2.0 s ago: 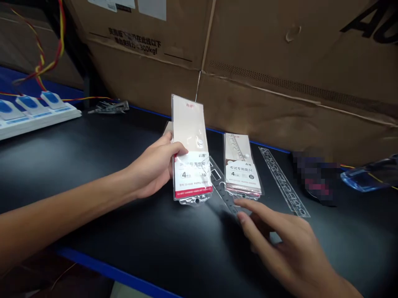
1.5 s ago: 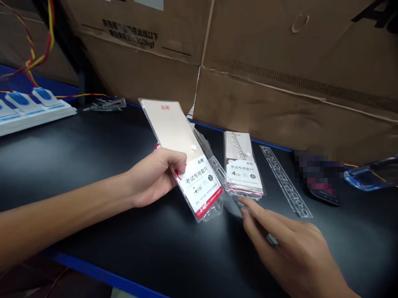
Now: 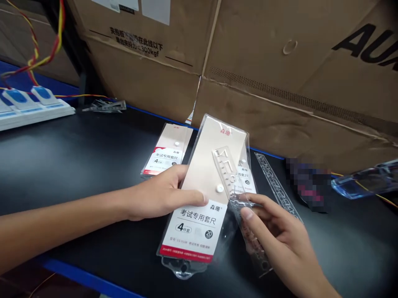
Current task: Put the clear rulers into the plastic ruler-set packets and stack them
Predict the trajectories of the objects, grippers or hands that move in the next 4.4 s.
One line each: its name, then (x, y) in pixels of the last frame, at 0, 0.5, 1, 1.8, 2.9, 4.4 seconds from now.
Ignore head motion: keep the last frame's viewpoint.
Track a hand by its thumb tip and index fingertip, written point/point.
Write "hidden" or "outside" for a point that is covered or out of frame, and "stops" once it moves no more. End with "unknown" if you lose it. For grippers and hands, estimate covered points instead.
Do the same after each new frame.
plastic ruler-set packet: (205, 195) (209, 203) (203, 185) (199, 167) (192, 170) (210, 212)
clear stencil ruler: (241, 209) (237, 212) (246, 213) (251, 232) (249, 227) (234, 217)
left hand: (214, 200)/(217, 193) (215, 209)/(218, 203) (211, 183)/(217, 179) (208, 171)/(213, 163) (212, 173)/(208, 165) (223, 217)/(228, 203)
right hand: (242, 211)/(235, 200) (236, 221)/(232, 227) (241, 212)/(236, 221) (241, 214)/(234, 213) (243, 215)/(238, 215) (234, 218)/(232, 223)

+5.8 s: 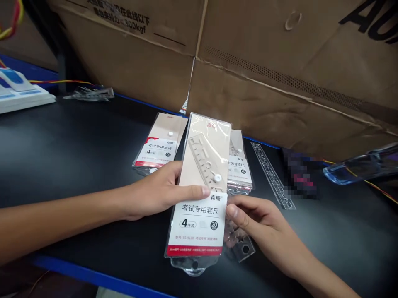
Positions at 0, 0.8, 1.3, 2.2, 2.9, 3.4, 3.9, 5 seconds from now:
plastic ruler-set packet: (202, 190) (196, 182) (190, 164) (207, 228) (222, 169) (237, 160) (241, 141) (241, 141)
plastic ruler-set packet: (161, 144) (161, 144) (161, 144) (161, 144) (161, 144) (161, 144) (166, 143) (246, 178)
clear stencil ruler: (220, 196) (205, 173) (192, 156) (218, 208) (226, 159) (239, 153) (244, 156) (244, 156)
clear stencil ruler: (272, 175) (272, 175) (272, 175) (272, 175) (272, 175) (272, 175) (273, 176) (231, 265)
left hand: (214, 192)/(218, 182) (210, 175)/(214, 163) (200, 155)/(204, 151) (222, 235)/(236, 226) (219, 204)/(214, 201) (209, 188)/(207, 192) (178, 149)/(177, 137) (227, 244)/(230, 246)
right hand: (227, 207)/(220, 219) (227, 220)/(226, 207) (231, 213)/(220, 191) (233, 207)/(222, 201) (232, 201)/(225, 181) (244, 185)/(250, 170) (267, 172)/(273, 162) (238, 210)/(231, 214)

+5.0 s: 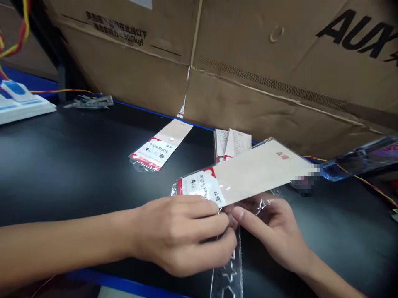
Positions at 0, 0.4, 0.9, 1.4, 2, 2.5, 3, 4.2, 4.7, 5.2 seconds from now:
plastic ruler-set packet: (239, 175) (238, 181) (228, 188) (230, 187) (232, 180) (207, 168) (198, 164) (214, 194) stops
clear stencil ruler: (228, 252) (246, 244) (245, 247) (244, 248) (245, 244) (233, 236) (227, 246) (219, 206) (218, 201) (219, 189)
left hand: (225, 238)/(228, 240) (206, 205)/(234, 181) (214, 220)/(211, 161) (215, 221)/(213, 165) (216, 213)/(213, 173) (200, 179)/(194, 166) (195, 172)/(187, 159) (209, 200)/(200, 185) (216, 194)/(202, 182) (215, 198)/(203, 183)
right hand: (234, 206)/(228, 211) (239, 206)/(231, 203) (243, 215)/(233, 211) (239, 214)/(228, 213) (226, 199)/(236, 225) (256, 278)/(243, 251) unknown

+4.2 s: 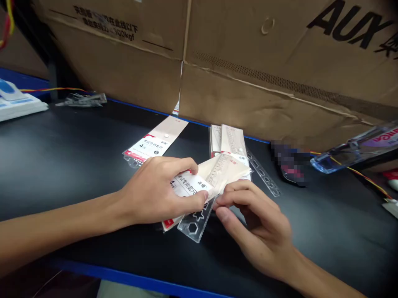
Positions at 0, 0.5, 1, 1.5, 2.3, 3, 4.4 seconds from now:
plastic ruler-set packet: (206, 187) (205, 186) (206, 187) (207, 179) (223, 175) (214, 161) (227, 168)
clear stencil ruler: (210, 197) (208, 193) (210, 183) (212, 175) (221, 162) (215, 152) (237, 156)
clear stencil ruler: (263, 174) (263, 174) (263, 174) hidden hidden (261, 201) (264, 219)
left hand: (202, 193)/(194, 179) (208, 186)/(196, 177) (208, 190)/(196, 177) (205, 175)/(200, 162) (207, 206)/(207, 189) (206, 180)/(218, 168) (169, 140)/(168, 133)
right hand: (222, 217)/(217, 206) (206, 266)/(195, 247) (204, 252)/(192, 227) (245, 176)/(250, 164) (238, 176)/(237, 167) (251, 172)/(249, 172) (257, 188)/(251, 170)

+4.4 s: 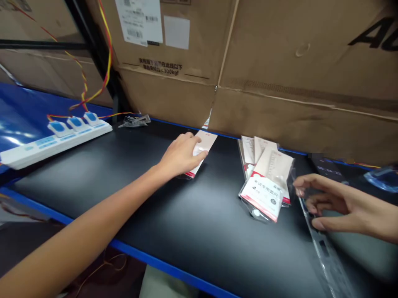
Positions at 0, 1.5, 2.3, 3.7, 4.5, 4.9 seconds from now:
plastic ruler-set packet: (198, 153) (301, 192) (275, 200) (251, 191) (259, 199) (265, 204)
clear stencil ruler: (317, 240) (335, 266) (328, 260) (264, 212) (273, 206) (271, 197)
left hand: (210, 154)/(205, 147) (268, 225)/(284, 176) (261, 218)/(259, 177) (256, 203)/(249, 176) (269, 201)/(249, 178) (277, 212)/(255, 183)
right hand: (306, 205)/(295, 185) (295, 221)/(295, 233) (288, 202)/(286, 206) (270, 208)/(266, 210) (285, 269)/(275, 246) (270, 253)/(261, 242)

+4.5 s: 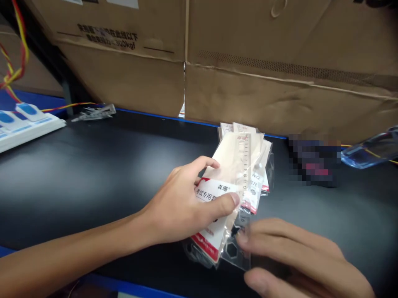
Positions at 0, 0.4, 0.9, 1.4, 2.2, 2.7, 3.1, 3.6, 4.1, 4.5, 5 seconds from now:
plastic ruler-set packet: (224, 197) (231, 203) (237, 209) (228, 203) (232, 192) (237, 194) (234, 200) (235, 208) (217, 216) (224, 216) (204, 204)
clear stencil ruler: (241, 203) (241, 190) (250, 193) (238, 183) (238, 187) (232, 185) (231, 185) (231, 185) (226, 192) (232, 194) (204, 176)
left hand: (237, 197)/(220, 170) (245, 210)/(226, 176) (241, 221)/(228, 177) (235, 217)/(230, 180) (223, 208)/(230, 179) (222, 220)/(235, 186) (232, 222)/(231, 188) (232, 224)/(233, 181) (224, 203)/(225, 171) (229, 223)/(248, 193) (228, 195)/(224, 172)
right hand: (248, 282)/(236, 257) (235, 259)/(223, 251) (245, 237)/(237, 213) (247, 230)/(237, 195) (246, 236)/(224, 207) (244, 233)/(231, 195) (251, 241)/(246, 220) (259, 226)/(259, 202) (253, 221)/(256, 219) (247, 223)/(254, 204) (253, 215)/(252, 190)

